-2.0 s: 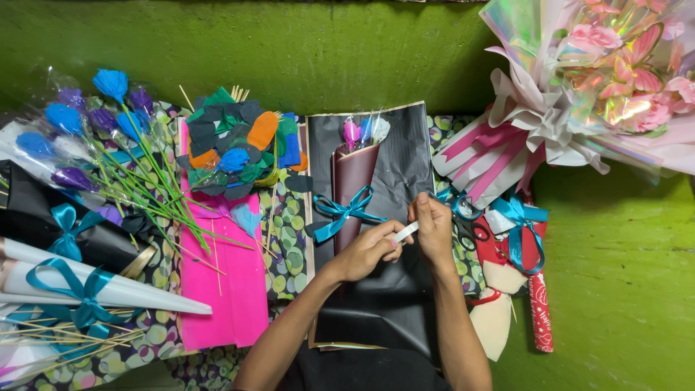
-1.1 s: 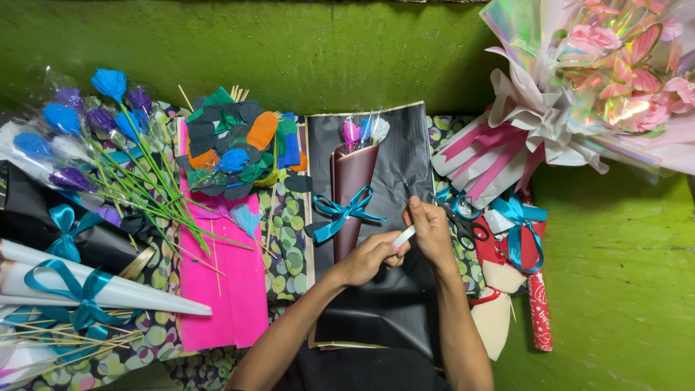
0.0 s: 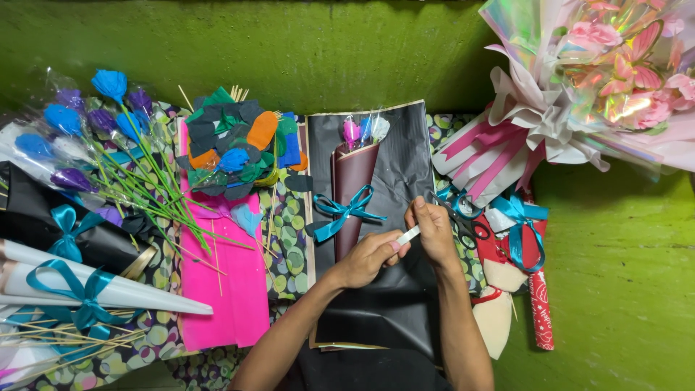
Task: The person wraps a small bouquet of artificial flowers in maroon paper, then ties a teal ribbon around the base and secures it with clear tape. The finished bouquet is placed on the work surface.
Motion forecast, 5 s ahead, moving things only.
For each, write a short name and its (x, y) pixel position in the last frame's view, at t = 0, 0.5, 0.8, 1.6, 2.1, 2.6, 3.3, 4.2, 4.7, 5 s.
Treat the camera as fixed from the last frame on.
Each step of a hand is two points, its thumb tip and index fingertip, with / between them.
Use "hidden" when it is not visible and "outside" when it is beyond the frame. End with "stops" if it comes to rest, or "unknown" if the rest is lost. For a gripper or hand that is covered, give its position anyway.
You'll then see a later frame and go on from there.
roll of clear tape: (408, 236) (410, 236) (411, 236) (413, 239) (386, 228) stops
left hand: (400, 241)/(402, 259) (400, 241)/(400, 263) (401, 241)/(403, 259) (406, 247)/(404, 263) (367, 200)/(376, 200) (396, 197)/(384, 214) (393, 203)/(380, 217) stops
right hand: (417, 194)/(408, 228) (421, 193)/(411, 223) (419, 195)/(409, 228) (423, 198)/(411, 230) (396, 237)/(391, 248) (392, 235)/(382, 243) (387, 245)/(377, 246) stops

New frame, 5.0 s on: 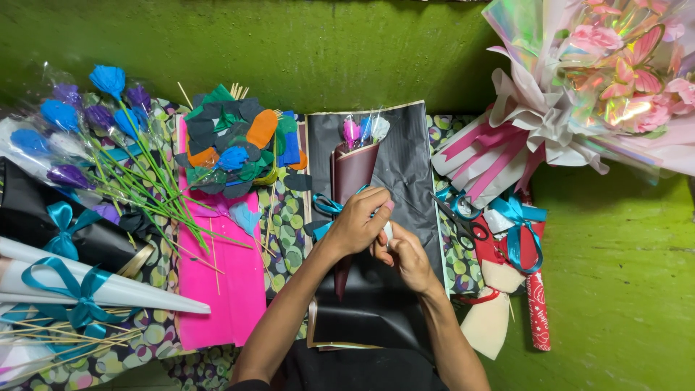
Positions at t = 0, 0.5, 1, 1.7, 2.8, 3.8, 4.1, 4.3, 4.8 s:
roll of clear tape: (387, 230) (384, 227) (382, 231) (382, 231) (384, 228) (397, 232) (395, 241) (395, 242) (390, 239)
left hand: (391, 204)/(384, 217) (380, 196)/(382, 217) (379, 196)/(386, 218) (376, 191)/(383, 215) (375, 191)/(383, 212) (377, 204)/(383, 228) (388, 215)/(366, 237) (394, 219)/(382, 245) (370, 206)/(377, 236)
right hand: (387, 243)/(377, 243) (397, 244)/(384, 246) (393, 256)/(383, 256) (389, 260)/(372, 238) (391, 250)/(371, 235) (432, 241)/(414, 263) (415, 245)/(397, 259) (405, 240)/(387, 255) (413, 249)/(401, 262)

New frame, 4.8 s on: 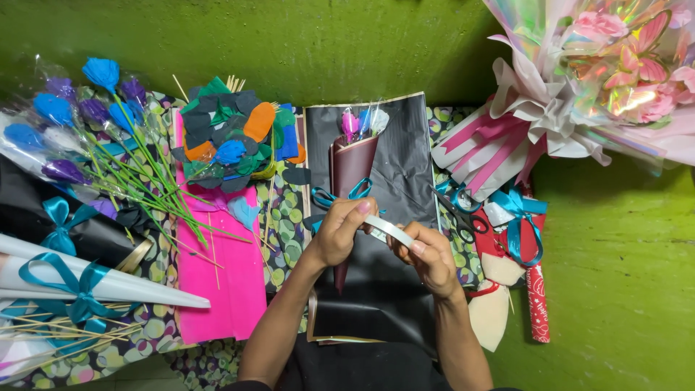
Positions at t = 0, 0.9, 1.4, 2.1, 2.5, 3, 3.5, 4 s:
roll of clear tape: (389, 232) (390, 239) (386, 238) (386, 235) (386, 234) (399, 206) (382, 228) (404, 227)
left hand: (369, 200)/(376, 230) (390, 216)/(371, 240) (386, 209)/(369, 236) (386, 208)/(370, 233) (385, 209)/(374, 233) (389, 223)/(390, 218) (353, 186)/(353, 186) (408, 192)/(404, 191)
right hand: (412, 243)/(400, 255) (397, 245)/(396, 261) (393, 248)/(390, 261) (396, 242)/(391, 258) (395, 239)/(392, 257) (386, 232)/(378, 234) (385, 248)/(378, 260) (411, 254)/(395, 247)

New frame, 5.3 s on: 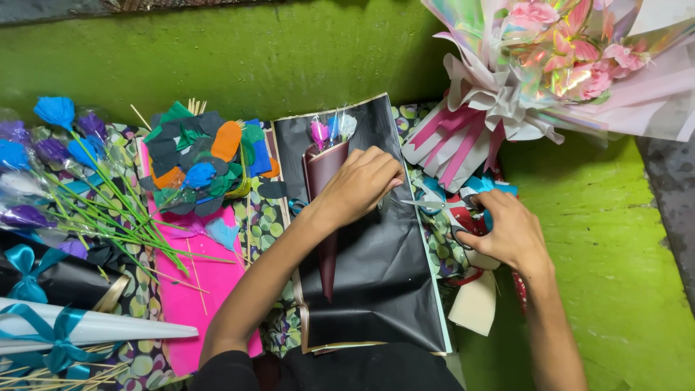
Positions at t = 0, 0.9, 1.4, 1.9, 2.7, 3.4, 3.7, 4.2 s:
black-handled scissors: (445, 206) (421, 201) (429, 204) stops
maroon-wrapped bouquet with teal bow: (324, 179) (324, 179) (324, 179) (315, 193) (308, 188) stops
left hand: (402, 180)/(393, 179) (352, 179)/(352, 179) (350, 227)/(352, 227) (296, 218)/(288, 220) (310, 210)/(295, 190) (309, 201)/(296, 196) (309, 202)/(305, 204) (320, 218)/(320, 217)
right hand: (459, 235)/(474, 205) (424, 206)/(426, 202) (353, 199)/(348, 203) (334, 211)/(331, 208) (321, 202)/(315, 196) (326, 204)/(323, 204) stops

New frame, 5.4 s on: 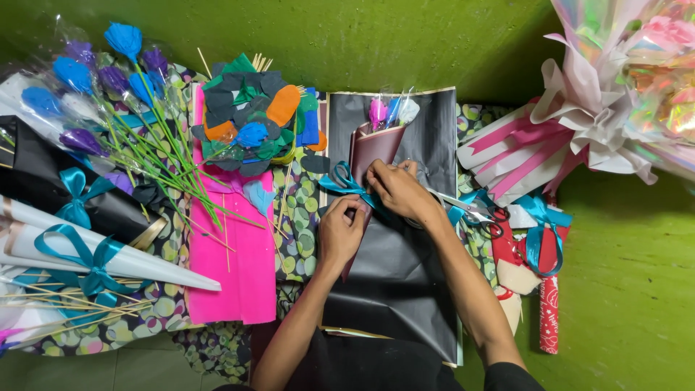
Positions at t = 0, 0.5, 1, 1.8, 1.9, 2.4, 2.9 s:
left hand: (362, 209)/(361, 208) (359, 206)/(356, 210) (362, 204)/(358, 212) (361, 207)/(347, 226) (362, 209)/(347, 228) (361, 221)/(345, 211) (368, 203)/(350, 194)
right hand: (370, 183)/(372, 181) (372, 183)/(372, 178) (371, 185)/(372, 181) (369, 187)/(373, 184) (370, 187)/(375, 186) (372, 186)/(388, 177) (390, 160)/(392, 163)

